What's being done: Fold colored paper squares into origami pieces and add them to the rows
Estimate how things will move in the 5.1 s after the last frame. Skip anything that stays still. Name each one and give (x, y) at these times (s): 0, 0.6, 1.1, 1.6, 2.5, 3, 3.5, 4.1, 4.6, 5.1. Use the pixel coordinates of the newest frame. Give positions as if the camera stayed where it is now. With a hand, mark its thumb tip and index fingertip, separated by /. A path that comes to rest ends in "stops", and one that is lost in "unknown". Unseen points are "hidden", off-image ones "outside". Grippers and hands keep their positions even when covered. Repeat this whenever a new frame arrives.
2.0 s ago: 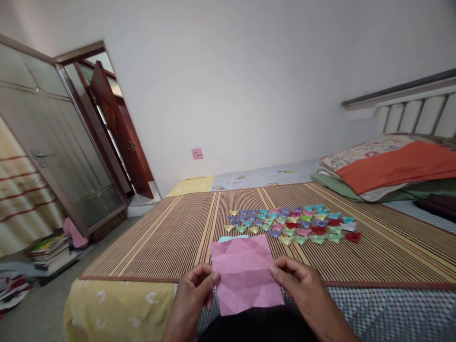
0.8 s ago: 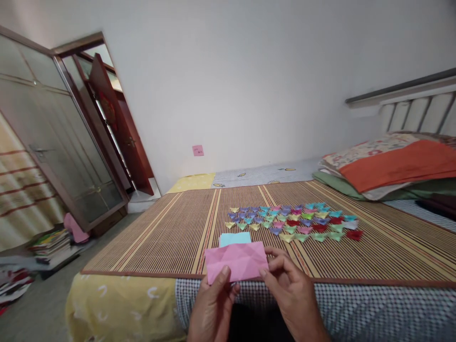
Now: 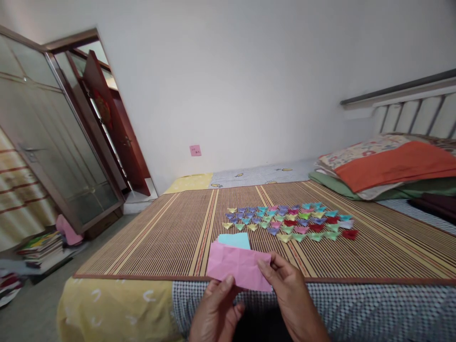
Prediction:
pink origami paper square: (240, 267) (237, 269) (248, 282) (240, 270) (247, 268) (249, 268) (246, 271) (240, 276) (238, 269) (258, 291)
left hand: (236, 274)/(228, 272) (226, 269)/(217, 270) (248, 289)/(249, 279) (246, 284)/(238, 288) (229, 263)/(230, 272) (236, 269)/(244, 269) (239, 268)/(231, 276) (227, 263)/(229, 257) (233, 270)/(233, 269) (250, 284)/(248, 291)
right hand: (257, 259)/(256, 264) (255, 270)/(257, 269) (260, 271)/(261, 270) (248, 272)/(246, 253) (255, 256)/(251, 266) (256, 254)/(250, 262) (267, 249)/(256, 244) (255, 270)/(255, 258) (260, 268)/(259, 261) (257, 261)/(261, 275)

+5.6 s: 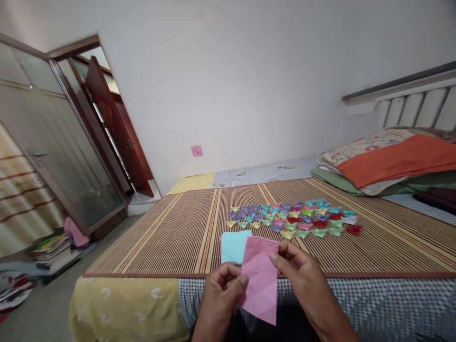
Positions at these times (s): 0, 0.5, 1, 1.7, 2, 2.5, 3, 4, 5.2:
pink origami paper square: (259, 279) (257, 279) (244, 270) (240, 271) (250, 274) (246, 269) (246, 273) (235, 259) (242, 265)
left hand: (250, 271)/(243, 284) (248, 273)/(245, 274) (235, 261)/(237, 272) (241, 268)/(241, 258) (232, 268)/(240, 265) (222, 278)/(236, 273) (243, 265)/(240, 269) (235, 263)/(239, 264) (243, 273)/(245, 265)
right hand: (266, 249)/(270, 259) (260, 249)/(263, 260) (258, 259)/(258, 264) (252, 261)/(250, 243) (264, 257)/(263, 257) (261, 249)/(256, 248) (247, 243)/(251, 256) (260, 273)/(260, 283) (248, 259)/(247, 242)

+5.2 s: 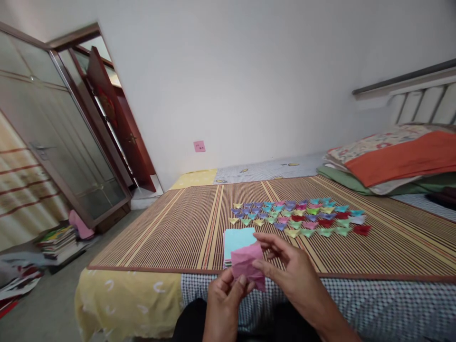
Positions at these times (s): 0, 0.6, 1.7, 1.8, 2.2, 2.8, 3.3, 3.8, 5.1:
pink origami paper square: (248, 265) (243, 266) (242, 262) (239, 254) (229, 215) (233, 214) (235, 215) (235, 216) (233, 212)
left hand: (249, 273)/(250, 264) (228, 278)/(233, 262) (244, 265)/(245, 258) (241, 257)/(243, 251) (229, 214)/(229, 217) (231, 207)/(234, 210) (234, 208)/(238, 207) stops
right hand: (254, 259)/(253, 241) (256, 263)/(263, 279) (255, 257)/(257, 270) (251, 252)/(254, 264) (241, 219)/(244, 219) (236, 206)/(236, 210) (235, 207)/(235, 209) (235, 207)/(235, 210) (242, 204)/(236, 208)

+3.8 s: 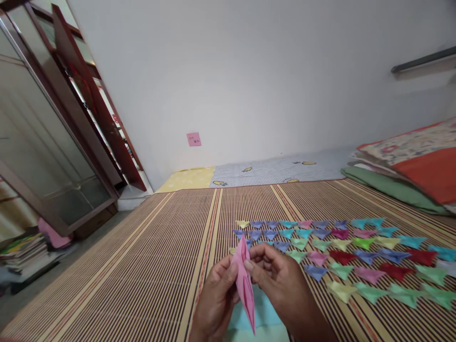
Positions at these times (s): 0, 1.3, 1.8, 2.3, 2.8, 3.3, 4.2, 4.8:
pink origami paper square: (244, 278) (241, 270) (241, 261) (238, 257) (235, 261) (238, 265) (244, 269) (232, 271)
left hand: (240, 262)/(248, 257) (239, 267)/(243, 253) (236, 273)/(235, 247) (230, 257)/(213, 233) (225, 255)/(227, 255) (230, 255)/(234, 266) (227, 261)/(229, 246) (210, 257)/(226, 255)
right hand: (244, 259)/(244, 263) (258, 254)/(246, 261) (250, 251)/(251, 260) (247, 255)/(251, 268) (245, 260)/(249, 270) (244, 261)/(246, 272) (250, 252)/(256, 268) (251, 260)/(240, 254)

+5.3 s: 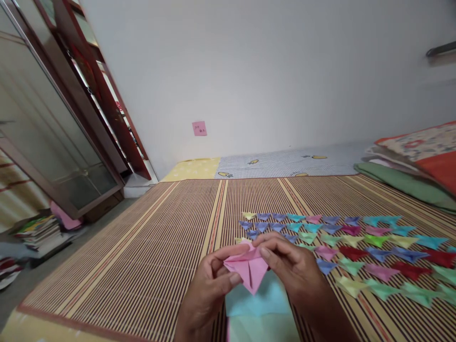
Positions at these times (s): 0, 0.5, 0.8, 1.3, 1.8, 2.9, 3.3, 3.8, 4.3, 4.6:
pink origami paper square: (248, 267) (246, 269) (244, 266) (247, 271) (245, 270) (251, 274) (253, 275) (253, 276) (254, 279) (255, 282)
left hand: (241, 277)/(244, 249) (241, 270)/(243, 249) (236, 251)/(246, 250) (249, 256)/(248, 275) (251, 256)/(244, 271) (254, 257)/(253, 275) (248, 257)/(247, 281) (254, 260)/(248, 282) (255, 264)/(244, 268) (256, 259)/(241, 266)
right hand: (260, 246)/(257, 261) (258, 250)/(251, 257) (252, 261)/(247, 258) (249, 250)/(248, 262) (250, 252)/(250, 257) (253, 251)/(256, 251) (252, 251)/(252, 240) (253, 252)/(250, 261) stops

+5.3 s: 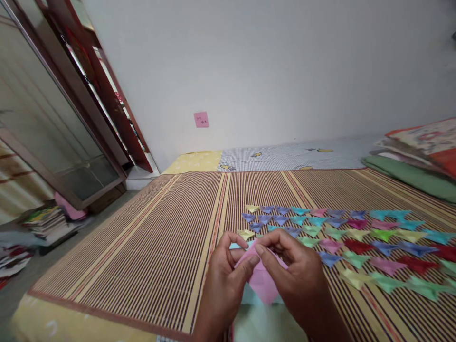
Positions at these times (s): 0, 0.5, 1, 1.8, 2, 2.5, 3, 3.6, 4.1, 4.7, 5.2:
pink origami paper square: (261, 275) (259, 273) (258, 273) (249, 265) (249, 268) (247, 267) (244, 267) (250, 268) (252, 268) (237, 258) (234, 258)
left hand: (259, 251)/(246, 251) (259, 253)/(254, 265) (257, 253)/(250, 266) (243, 247)/(238, 259) (243, 248)/(239, 260) (241, 248)/(237, 259) (240, 251)/(234, 262) (253, 260)/(246, 268) (243, 251)/(245, 266) (242, 250)/(238, 253) (236, 248)/(233, 255)
right hand: (258, 246)/(258, 255) (257, 246)/(257, 256) (255, 246)/(256, 255) (249, 256)/(256, 267) (246, 258)/(256, 269) (244, 254)/(255, 275) (247, 259)/(261, 276) (249, 240)/(253, 255) (252, 237)/(256, 251) (245, 250)/(250, 259) (251, 249)/(258, 269)

